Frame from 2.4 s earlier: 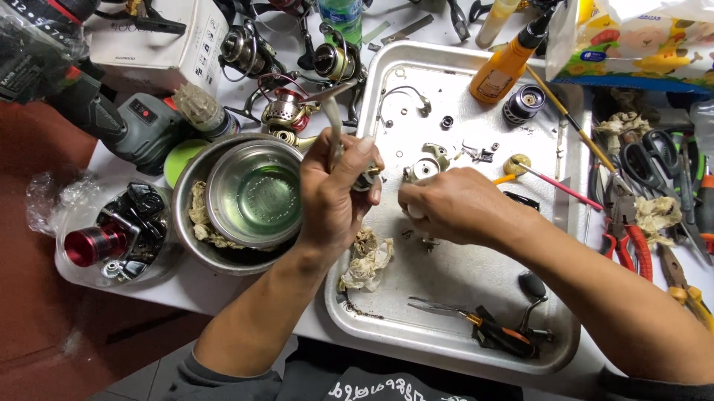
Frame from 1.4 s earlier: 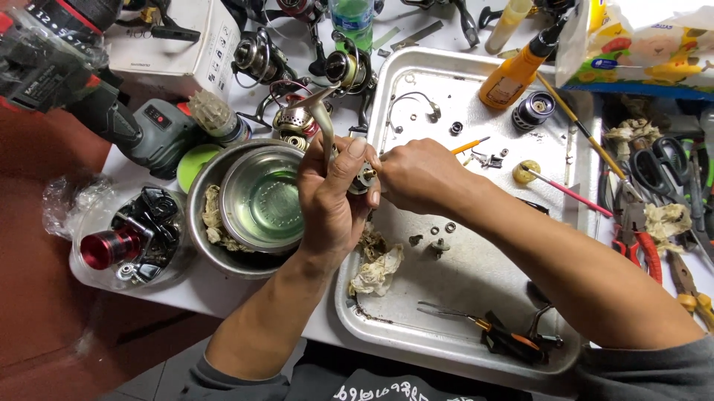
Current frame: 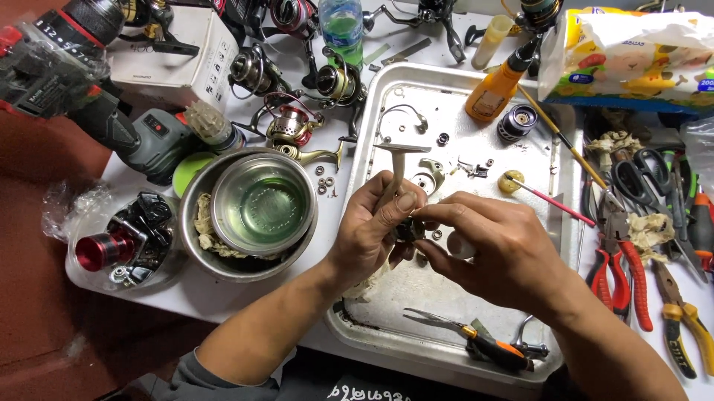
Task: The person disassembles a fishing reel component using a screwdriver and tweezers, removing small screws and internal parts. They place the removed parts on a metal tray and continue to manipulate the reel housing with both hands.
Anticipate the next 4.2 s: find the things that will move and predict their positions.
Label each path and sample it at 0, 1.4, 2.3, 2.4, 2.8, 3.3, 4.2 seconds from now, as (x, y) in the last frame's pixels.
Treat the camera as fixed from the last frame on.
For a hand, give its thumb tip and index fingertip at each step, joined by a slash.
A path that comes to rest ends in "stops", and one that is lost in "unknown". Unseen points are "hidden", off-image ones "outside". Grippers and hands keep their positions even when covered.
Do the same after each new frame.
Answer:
silver fishing reel housing: (402, 206) (430, 236) (427, 221) (430, 224) (433, 229) (437, 234) (434, 227)
yellow screwdriver: (466, 242) (516, 244) (499, 262) (489, 267) (491, 266) (501, 265) (518, 243)
brass pinion gear shaft: hidden (426, 269) (437, 244) (441, 248) (449, 248) (459, 249) (468, 234)
left hand: (412, 197)/(412, 201) (446, 241)/(439, 243) (432, 207)/(438, 215) (436, 214)/(444, 224) (454, 235)/(456, 213) (449, 240)/(456, 218) (449, 243)/(448, 231)
right hand: (416, 243)/(419, 216) (468, 259)/(462, 232) (457, 263)/(461, 244) (449, 264)/(454, 246) (458, 253)/(457, 257) (466, 253)/(474, 261) (483, 237)/(473, 236)

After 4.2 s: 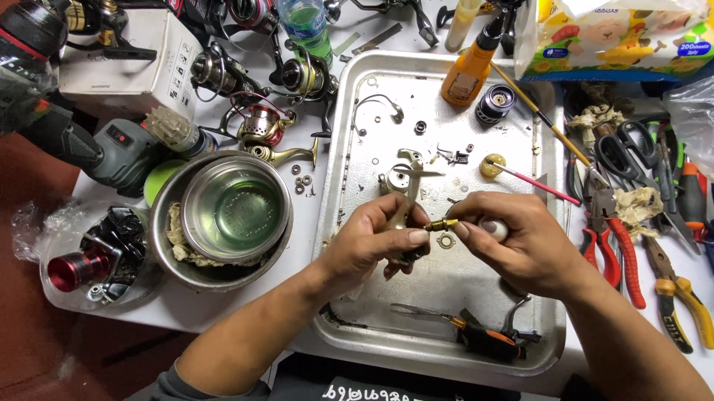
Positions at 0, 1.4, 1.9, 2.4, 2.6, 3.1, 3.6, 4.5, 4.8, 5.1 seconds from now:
silver fishing reel housing: (406, 221) (410, 240) (397, 235) (392, 229) (395, 229) (404, 235) (394, 223) (411, 241) (410, 241) (404, 234)
yellow screwdriver: (493, 231) (483, 242) (488, 258) (492, 257) (495, 249) (498, 246) (516, 231) (483, 249) (495, 245) (521, 238)
brass pinion gear shaft: (442, 225) (441, 235) (427, 224) (420, 220) (425, 222) (438, 231) (426, 212) (444, 236) (443, 237) (439, 227)
small metal bearing: hidden hidden hidden hidden hidden (448, 231) (463, 216) (466, 232) (467, 237) (468, 241)
small dark bushing: hidden hidden hidden hidden hidden hidden hidden hidden (459, 235) (483, 234)
left hand: (422, 237)/(422, 224) (427, 239)/(423, 246) (412, 229)/(418, 229) (402, 221)/(413, 217) (407, 228)/(416, 225) (420, 234)/(421, 239) (409, 220)/(405, 230) (428, 243)/(424, 246) (426, 241)/(421, 247) (420, 233)/(418, 241)
right hand: (456, 227)/(448, 227) (439, 248)/(447, 237) (435, 272)/(431, 211) (440, 272)/(432, 213) (439, 261)/(436, 204) (443, 243)/(444, 221) (468, 232)/(468, 207) (440, 252)/(440, 229) (449, 249)/(450, 232) (486, 248)/(489, 231)

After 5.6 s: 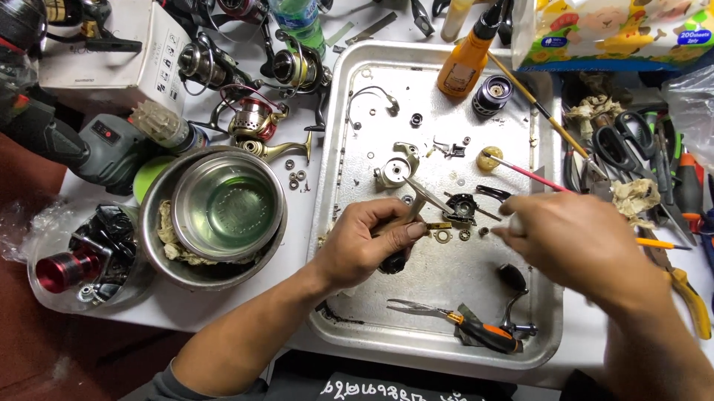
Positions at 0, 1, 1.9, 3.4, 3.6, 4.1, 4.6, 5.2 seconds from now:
silver fishing reel housing: (404, 232) (385, 223) (368, 214) (372, 229) (353, 208) (279, 185) (303, 187) (331, 186)
yellow screwdriver: (619, 238) (574, 248) (501, 256) (452, 204) (462, 190) (408, 249) (395, 268) (381, 289)
brass pinion gear shaft: (438, 225) (471, 252) hidden (471, 257) stops
crumpled white tissue: (327, 239) (327, 239) (327, 239) (400, 217) (397, 181) (326, 270) (334, 265) (334, 265)
left hand: (419, 233)/(414, 242) (395, 202)/(407, 211) (368, 189)/(393, 199) (384, 209)/(406, 207) (356, 184)/(379, 183) (274, 153)/(303, 134) (302, 155)/(329, 154) (310, 161)/(343, 142)
right hand: (502, 239)/(520, 236) (487, 249)/(501, 261) (412, 278)/(407, 254) (409, 217)/(420, 210) (412, 200)/(432, 202) (348, 276)/(343, 253) (355, 285)/(351, 267) (504, 233)/(502, 225)

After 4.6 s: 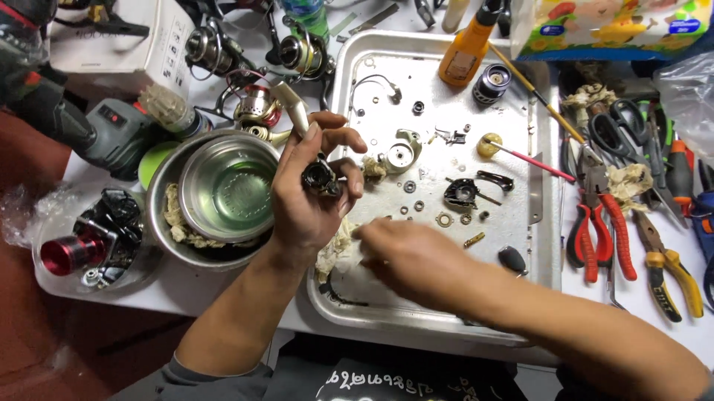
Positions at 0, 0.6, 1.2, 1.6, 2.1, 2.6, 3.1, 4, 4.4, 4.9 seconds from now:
silver fishing reel housing: (315, 159) (342, 159) (371, 160) (374, 160) (377, 163) (389, 179) (385, 176) (368, 168) (367, 175) (362, 174)
yellow screwdriver: (399, 247) (385, 269) stops
thin screwdriver with translucent handle: hidden hidden hidden hidden hidden hidden (612, 247) (441, 205) (440, 213) (435, 226)
black ring: hidden (352, 168) (385, 161) (389, 163) (394, 167) (410, 181) (402, 176) (381, 163) (383, 172) (376, 169)
small steel wrench: (611, 287) hidden hidden (620, 291) hidden hidden hidden (634, 280) stops
left hand: (315, 127)/(339, 128) (323, 132)/(353, 118) (371, 173)/(364, 104) (373, 178)/(368, 99) (376, 184)/(374, 99) (396, 197)/(402, 130) (388, 183)/(412, 158) (367, 169)/(387, 155) (373, 182)/(393, 160) (365, 176)/(380, 163)
right hand: (362, 262)/(357, 245) (507, 210)/(505, 202) (581, 257)/(585, 249) (618, 269)/(626, 253) (581, 249)/(582, 229) (564, 238)/(580, 244) (603, 252)/(621, 279) (483, 248)/(448, 199) (484, 255)/(443, 206) (450, 250)/(425, 209)

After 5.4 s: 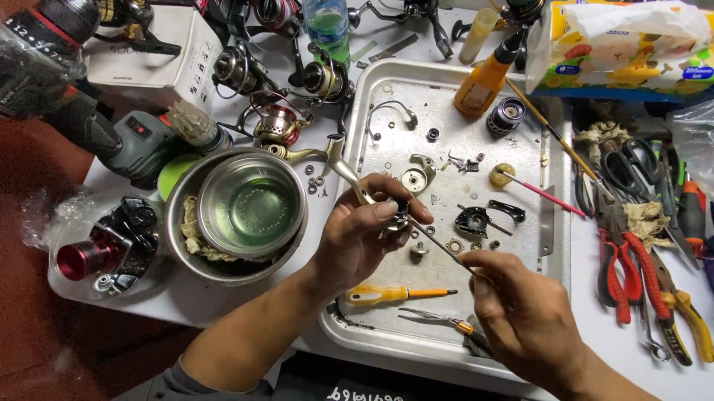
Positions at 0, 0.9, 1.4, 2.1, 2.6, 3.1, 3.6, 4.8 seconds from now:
silver fishing reel housing: (383, 206) (399, 212) (369, 202) (374, 220) (386, 216) (394, 207) (407, 224) (433, 242)
thin screwdriver with translucent handle: (457, 260) (497, 188) (458, 242) (469, 232) (472, 243) (475, 244) hidden hidden
black ring: (399, 207) (457, 220) (459, 246) (442, 248) (442, 248) (442, 248) (442, 248) hidden
left hand: (392, 212)/(404, 199) (417, 221)/(421, 209) (370, 180)/(386, 184) (383, 197)/(401, 198) (387, 208)/(408, 195) (406, 238)/(414, 180) (406, 238)/(433, 203) (412, 215)/(451, 276)
right hand: (481, 286)/(465, 262) (469, 223)/(464, 222) (463, 258)/(465, 251) (463, 250)/(464, 246) (472, 257)/(457, 245) (477, 260)/(459, 242) (451, 266)/(452, 228) (445, 243)/(437, 220)

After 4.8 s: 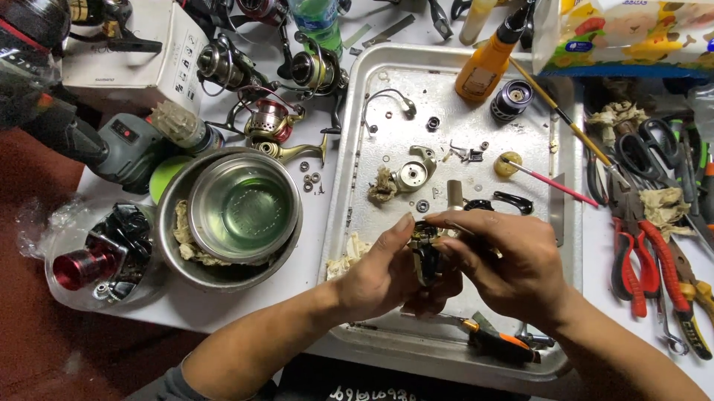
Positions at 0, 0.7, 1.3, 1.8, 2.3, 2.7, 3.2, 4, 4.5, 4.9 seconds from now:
silver fishing reel housing: (431, 245) (428, 247) (428, 245) (426, 243) (427, 243) (427, 245) (426, 240) (383, 197) (388, 203) (383, 198)
thin screwdriver with translucent handle: hidden hidden (461, 252) (436, 272) (429, 281) (431, 282) (444, 272) (481, 194) (441, 286) (462, 295)
left hand: (408, 216)/(452, 281) (412, 221)/(447, 282) (417, 225)/(433, 291) (428, 223)/(432, 281) (431, 222)/(427, 275) (426, 230)/(446, 262) (414, 223)/(445, 273) (365, 188)/(402, 213) (394, 213)/(403, 211) (385, 209)/(402, 195)
right hand: (443, 247)/(434, 222) (440, 247)/(431, 222) (448, 249)/(437, 223) (444, 253)/(436, 225) (445, 246)/(439, 229) (446, 242)/(436, 236) (449, 236)/(436, 225) (497, 214)/(490, 192) (452, 294)/(447, 282) (542, 206)/(525, 177)

